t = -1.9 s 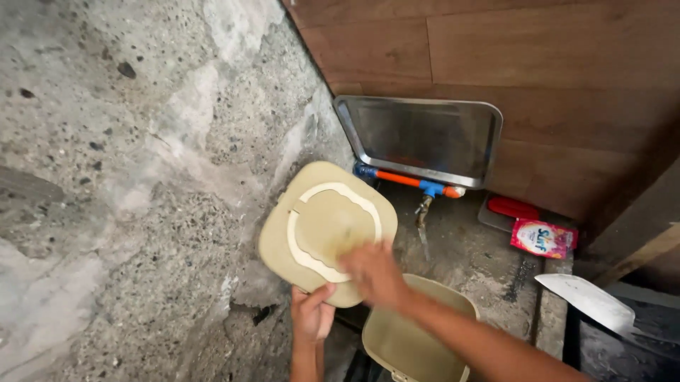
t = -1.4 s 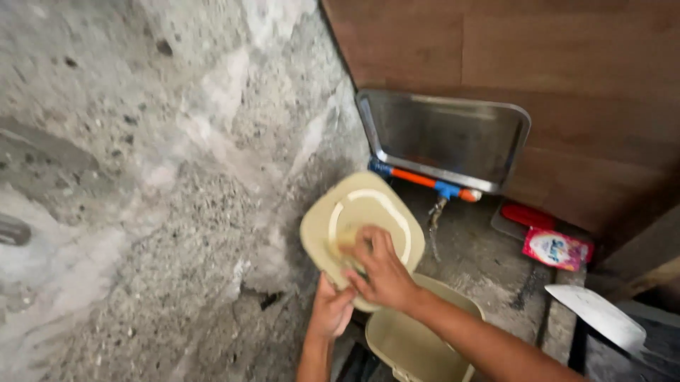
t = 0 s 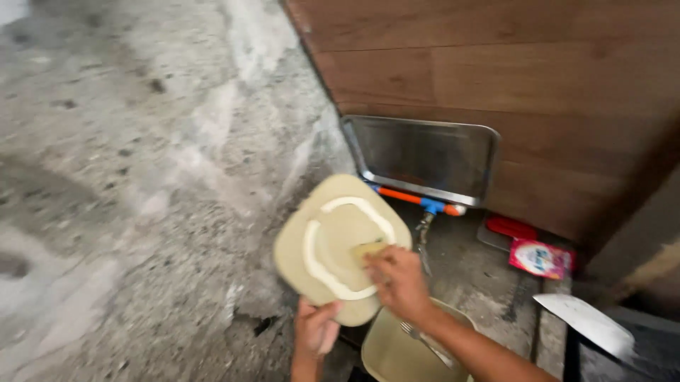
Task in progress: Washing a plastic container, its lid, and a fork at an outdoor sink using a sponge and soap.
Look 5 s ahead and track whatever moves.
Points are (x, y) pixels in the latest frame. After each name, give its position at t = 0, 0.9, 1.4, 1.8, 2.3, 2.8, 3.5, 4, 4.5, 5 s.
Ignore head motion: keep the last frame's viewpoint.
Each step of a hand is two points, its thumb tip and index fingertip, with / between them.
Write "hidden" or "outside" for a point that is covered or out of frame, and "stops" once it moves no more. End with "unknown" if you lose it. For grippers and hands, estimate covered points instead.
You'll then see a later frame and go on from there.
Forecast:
beige plastic lid with white handles: (342, 249) (341, 260) (385, 270) (357, 259) (361, 265) (342, 255) (344, 227) (351, 237) (367, 241) (376, 245)
yellow and green sponge: (368, 253) (377, 240) (349, 218) (317, 261) (323, 254) (331, 255) (396, 256) (399, 226) (431, 209) (434, 220)
left hand: (340, 303)/(330, 276) (351, 308)/(335, 277) (380, 317)/(371, 275) (359, 306)/(350, 284) (355, 313)/(354, 281) (346, 302)/(327, 264) (362, 281)/(352, 255) (351, 268)/(338, 249) (369, 278)/(357, 257) (379, 281)/(363, 257)
right hand: (369, 270)/(362, 261) (390, 262)/(382, 248) (352, 235)/(344, 220) (336, 283)/(308, 268) (348, 288)/(326, 283) (339, 275)/(325, 267) (385, 256)/(400, 249) (400, 251)/(396, 242) (431, 219)/(426, 210) (435, 228)/(428, 220)

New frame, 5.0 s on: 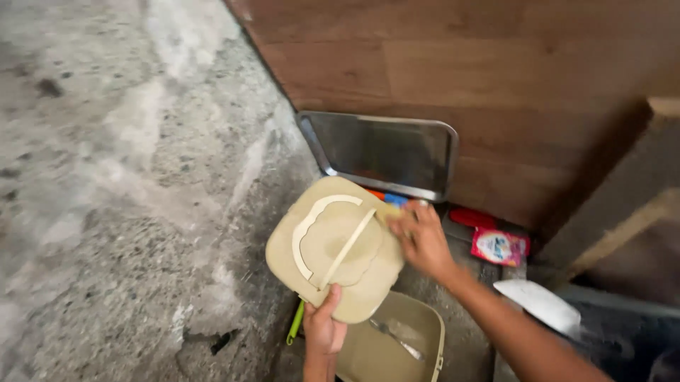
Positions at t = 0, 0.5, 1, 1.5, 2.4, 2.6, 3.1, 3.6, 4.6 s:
beige plastic lid with white handles: (336, 249) (337, 249) (333, 249) (340, 268) (349, 263) (357, 275) (348, 277) (362, 274) (344, 258)
yellow and green sponge: (393, 220) (401, 232) (370, 282) (355, 251) (303, 275) (320, 235) (303, 250) (321, 256) (398, 240)
left hand: (339, 287)/(323, 262) (344, 287)/(330, 263) (335, 289)/(331, 266) (347, 309)/(336, 284) (359, 322)/(341, 288) (366, 325)/(351, 294) (354, 324)/(346, 293) (363, 316)/(349, 297) (285, 331)/(299, 299)
right hand: (394, 228)/(388, 219) (404, 246)/(400, 239) (369, 293)/(373, 284) (378, 252)/(364, 262) (315, 290)/(298, 287) (338, 252)/(324, 250) (321, 244)/(312, 258) (337, 249)/(324, 262) (387, 218)/(390, 217)

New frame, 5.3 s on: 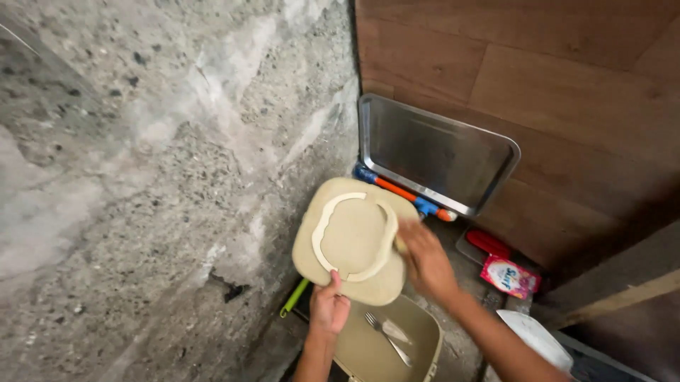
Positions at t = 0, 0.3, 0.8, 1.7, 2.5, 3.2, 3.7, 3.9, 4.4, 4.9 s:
beige plastic lid with white handles: (355, 241) (365, 249) (364, 233) (368, 229) (374, 232) (361, 279) (377, 287) (408, 277) (442, 265) (411, 259)
yellow and green sponge: (402, 240) (410, 220) (393, 277) (365, 286) (430, 257) (423, 301) (418, 251) (460, 243) (493, 299) (465, 284)
left hand: (337, 272)/(338, 256) (343, 274)/(344, 257) (353, 260)/(351, 250) (337, 259)/(371, 253) (335, 263)/(347, 246) (322, 276)/(327, 271) (326, 270)/(345, 270) (356, 251)/(374, 261) (401, 243)/(397, 248) (429, 267)/(424, 243)
right hand: (403, 251)/(398, 228) (420, 240)/(400, 213) (408, 282)/(386, 269) (369, 295)/(355, 272) (416, 267)/(441, 243) (419, 303)/(410, 306) (410, 257)/(417, 239) (456, 248)/(460, 233) (496, 278)/(483, 270) (451, 272)/(457, 260)

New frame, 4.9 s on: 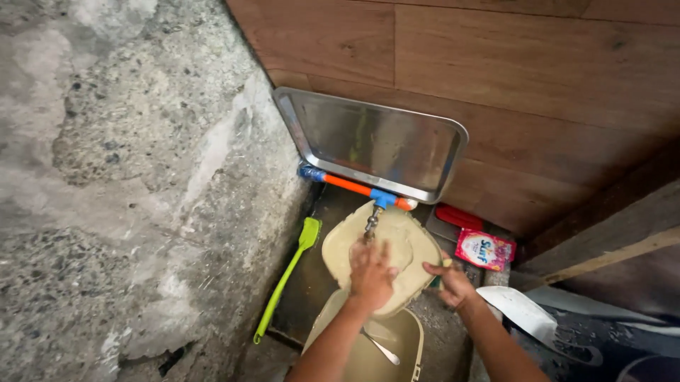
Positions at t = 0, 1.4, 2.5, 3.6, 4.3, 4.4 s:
beige plastic lid with white handles: (381, 258) (330, 276) (322, 264) (310, 263) (319, 258) (315, 256)
yellow and green sponge: (441, 274) (298, 267) (326, 256) (316, 284) (284, 300) (264, 293)
left hand: (398, 270)/(389, 242) (307, 315)/(305, 286) (301, 313)/(295, 296) (289, 321)/(282, 283) (284, 312)/(292, 286) (281, 310)/(288, 293)
right hand: (424, 265)/(429, 248) (298, 267)/(291, 260) (339, 267)/(318, 260) (329, 293)/(314, 289) (286, 306)/(272, 296) (270, 294)/(255, 289)

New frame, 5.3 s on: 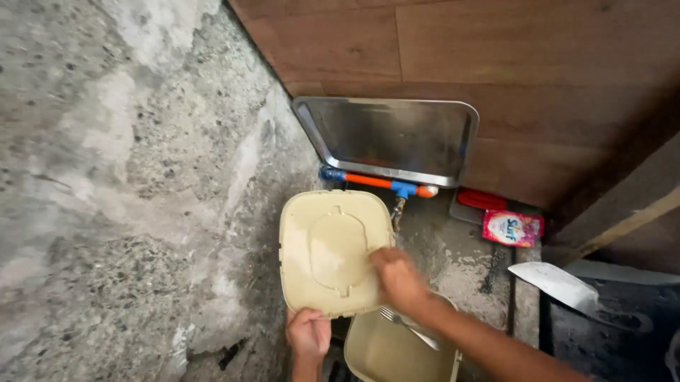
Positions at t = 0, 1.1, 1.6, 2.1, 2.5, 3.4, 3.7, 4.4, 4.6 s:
beige plastic lid with white handles: (337, 253) hidden hidden (343, 293) (351, 270) (403, 246) (403, 245) (391, 252) (391, 254)
yellow and green sponge: (375, 265) (410, 253) (393, 248) (390, 241) (403, 264) hidden hidden hidden hidden
right hand: (390, 274)/(374, 262) (409, 245)/(397, 227) (385, 256)/(381, 245) (378, 244)/(380, 240) (398, 241)/(392, 242) (444, 243)/(451, 238) (449, 241)/(450, 236) (433, 245)/(433, 241) (435, 247)/(433, 244)

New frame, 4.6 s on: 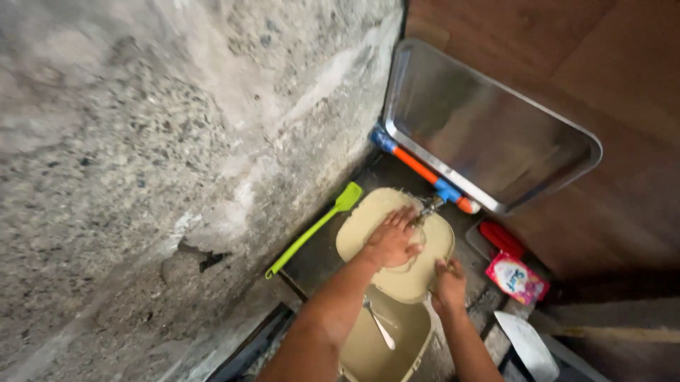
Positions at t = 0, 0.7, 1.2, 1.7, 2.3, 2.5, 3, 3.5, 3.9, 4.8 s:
beige plastic lid with white handles: (395, 244) (364, 234) (366, 220) (341, 222) (407, 269) (424, 270) (430, 277) (418, 269) (412, 283) (459, 251)
yellow and green sponge: hidden (414, 269) (395, 234) (405, 235) (531, 279) stops
left hand: (422, 244)/(416, 211) (362, 273)/(378, 262) (333, 242)/(344, 223) (320, 233)/(306, 214) (374, 243)/(374, 231) (395, 240)/(386, 215) (417, 250)/(421, 229) (404, 263)/(436, 263) (402, 241)/(410, 234) (430, 246)/(434, 223)
right hand: (441, 260)/(440, 256) (417, 250)/(416, 249) (393, 233)/(391, 232) (410, 233)/(411, 222) (457, 250)/(452, 243) (470, 257)/(470, 249) (478, 266)/(480, 256) (465, 254)/(467, 244) (454, 257)/(456, 250) (480, 291)/(489, 288)

